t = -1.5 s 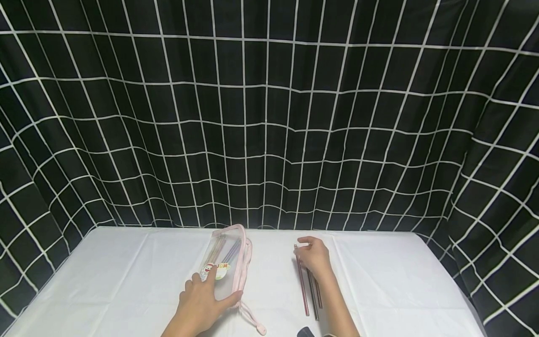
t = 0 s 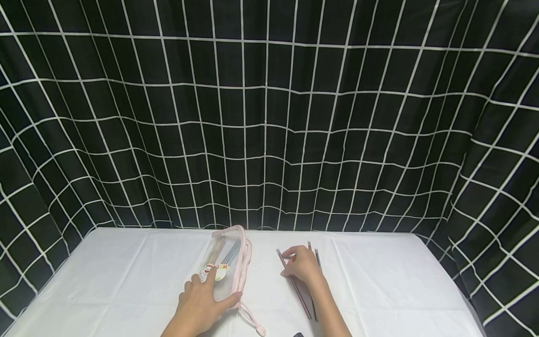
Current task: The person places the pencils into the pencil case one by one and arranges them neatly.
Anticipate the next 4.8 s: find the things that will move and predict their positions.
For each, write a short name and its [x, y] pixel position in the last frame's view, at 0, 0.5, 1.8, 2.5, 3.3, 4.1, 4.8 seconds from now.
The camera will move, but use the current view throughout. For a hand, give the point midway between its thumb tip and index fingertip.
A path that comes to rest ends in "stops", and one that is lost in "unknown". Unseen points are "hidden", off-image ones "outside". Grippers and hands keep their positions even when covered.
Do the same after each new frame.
red pencil: [293, 284] [292, 284] [284, 279] [277, 273] [269, 270] [260, 267] [255, 266]
right hand: [294, 255] [295, 256] [292, 248] [289, 243] [282, 241] [275, 238] [273, 235]

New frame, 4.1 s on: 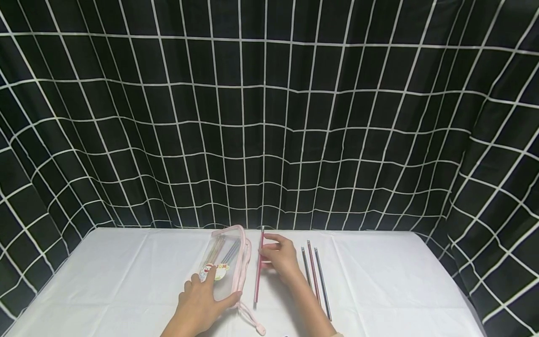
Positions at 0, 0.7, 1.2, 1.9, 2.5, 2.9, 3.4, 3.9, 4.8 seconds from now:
red pencil: [259, 266] [255, 265] [251, 264] [245, 263] [240, 265] [234, 268] hidden hidden hidden
right hand: [274, 237] [272, 234] [271, 233] [265, 238] [260, 241] [258, 243] [263, 243] [268, 241] [282, 237]

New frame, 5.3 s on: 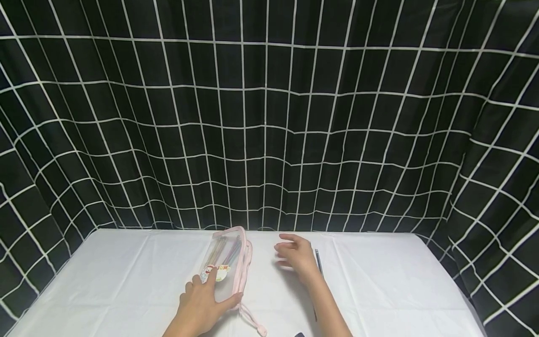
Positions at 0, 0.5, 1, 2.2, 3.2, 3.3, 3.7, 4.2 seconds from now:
dark gray pencil: [315, 314] [315, 314] [315, 314] [304, 285] [298, 288] stops
right hand: [290, 236] [292, 235] [301, 236] [311, 241] [304, 254] [303, 255] stops

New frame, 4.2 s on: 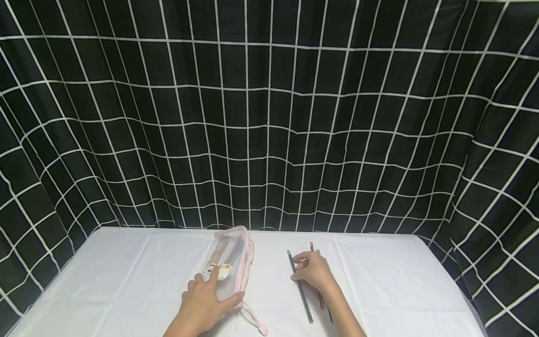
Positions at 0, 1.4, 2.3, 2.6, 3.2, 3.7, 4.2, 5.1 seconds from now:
dark gray pencil: [300, 286] [297, 283] [285, 277] [280, 275] [269, 271] [263, 267] [258, 266] [248, 264]
right hand: [304, 259] [303, 253] [294, 248] [289, 247] [282, 244] [277, 239] [273, 239] [269, 237]

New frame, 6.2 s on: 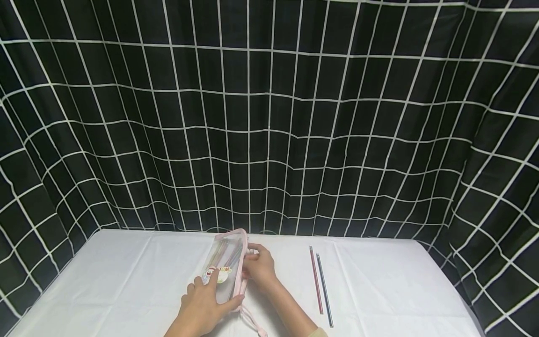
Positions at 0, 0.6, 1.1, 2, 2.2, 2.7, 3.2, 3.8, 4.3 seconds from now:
right hand: [259, 244] [262, 246] [269, 247] [291, 244] [296, 243] [306, 241] [316, 241] [319, 245] [316, 250]

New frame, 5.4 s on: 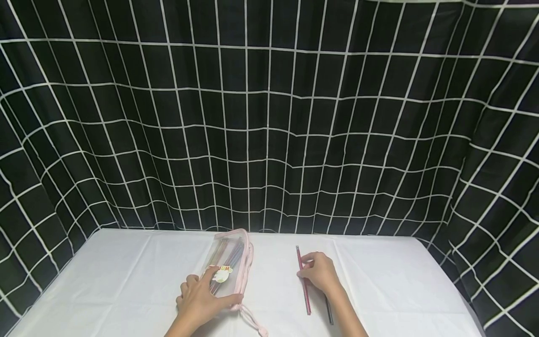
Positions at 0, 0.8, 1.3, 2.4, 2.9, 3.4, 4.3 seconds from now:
red pencil: [303, 280] [300, 279] [297, 276] [280, 271] [270, 268] [259, 266] [247, 267]
right hand: [310, 257] [309, 255] [308, 252] [292, 248] [283, 246] [274, 243] [266, 244]

